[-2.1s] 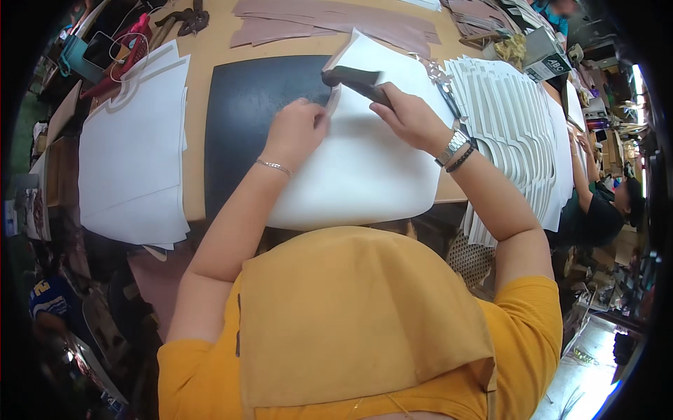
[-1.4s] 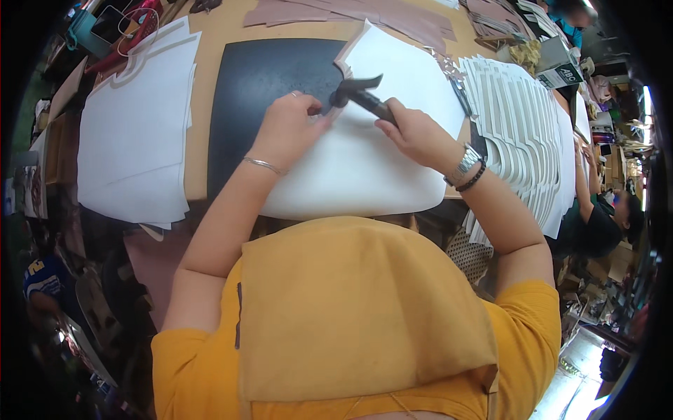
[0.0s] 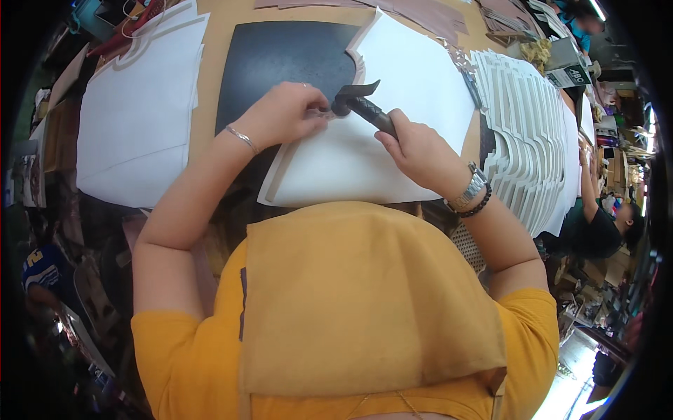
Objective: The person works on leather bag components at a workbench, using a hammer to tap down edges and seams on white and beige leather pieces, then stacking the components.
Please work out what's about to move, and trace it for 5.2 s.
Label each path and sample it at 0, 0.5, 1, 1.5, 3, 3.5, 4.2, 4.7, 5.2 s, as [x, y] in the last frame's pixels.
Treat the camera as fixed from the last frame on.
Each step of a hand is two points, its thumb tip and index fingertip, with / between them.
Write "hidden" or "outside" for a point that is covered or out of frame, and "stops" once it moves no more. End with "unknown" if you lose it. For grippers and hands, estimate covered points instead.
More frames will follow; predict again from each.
dark metal hammer: [366, 108] [366, 116] [361, 117] [359, 116] [338, 77] [342, 82] [321, 109] [331, 93] [367, 80]
pink-beige leather panel with white backing: [376, 131] [374, 131] [374, 130] [371, 130] [373, 128] [369, 129] [361, 128] [362, 127] [374, 125]
left hand: [321, 120]/[321, 112] [317, 121]/[315, 116] [314, 122]/[310, 120] [313, 140]/[304, 122] [295, 110]/[301, 95] [282, 127]/[289, 109] [267, 152]/[273, 135] [261, 163]/[261, 154] [267, 184]/[259, 173]
right hand: [379, 136]/[396, 131] [374, 140]/[389, 134] [370, 141]/[388, 135] [367, 145]/[379, 138] [351, 96]/[364, 90] [349, 106]/[359, 95] [334, 131]/[345, 116] [335, 123]/[347, 110] [373, 109]/[384, 102]

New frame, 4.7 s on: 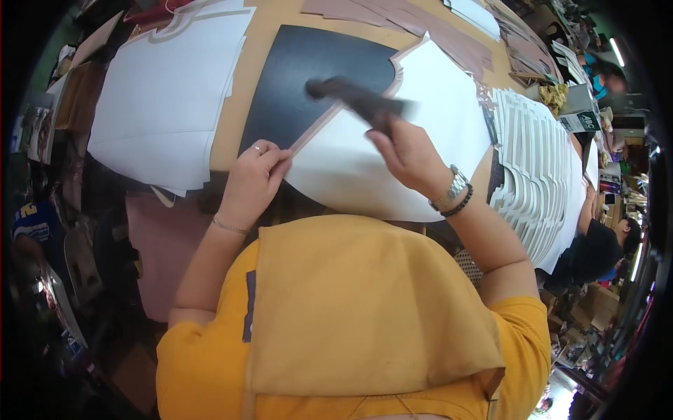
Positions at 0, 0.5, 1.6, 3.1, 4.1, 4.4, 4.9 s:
dark metal hammer: [366, 108] [407, 103] [502, 184] stops
pink-beige leather panel with white backing: [387, 145] [398, 145] [376, 152] [392, 148] [383, 166] [384, 166] [377, 159]
left hand: [285, 162]/[286, 153] [287, 184]/[282, 171] [354, 114]/[351, 89] [239, 91]/[230, 62] [226, 102]/[217, 119] [227, 102]/[220, 117] [217, 75]/[218, 67]
right hand: [365, 137]/[376, 127] [401, 130]/[410, 125] [506, 184]/[462, 174] [498, 156]/[499, 148] [485, 166]/[491, 166] [485, 167]/[491, 167] [495, 161]/[499, 154]

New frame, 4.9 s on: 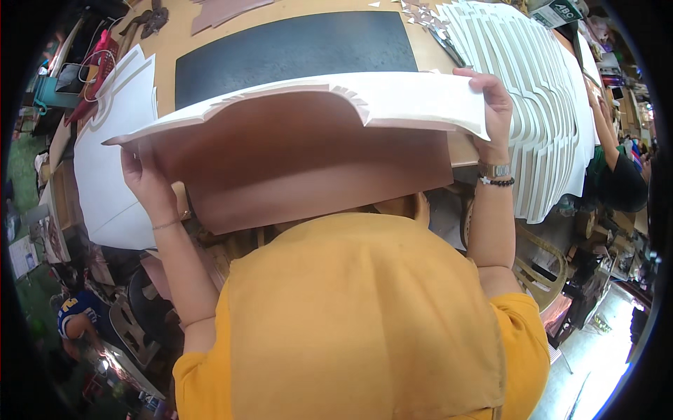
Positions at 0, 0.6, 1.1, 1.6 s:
pink-beige leather panel with white backing: [310, 147] [310, 130] [312, 133] [318, 134]
left hand: [142, 141]/[141, 132] [157, 117]/[154, 109] [282, 82]/[278, 62] [316, 75]/[315, 68]
right hand: [466, 89]/[468, 79] [461, 68]/[462, 61] [363, 65]/[356, 48] [347, 66]/[344, 60]

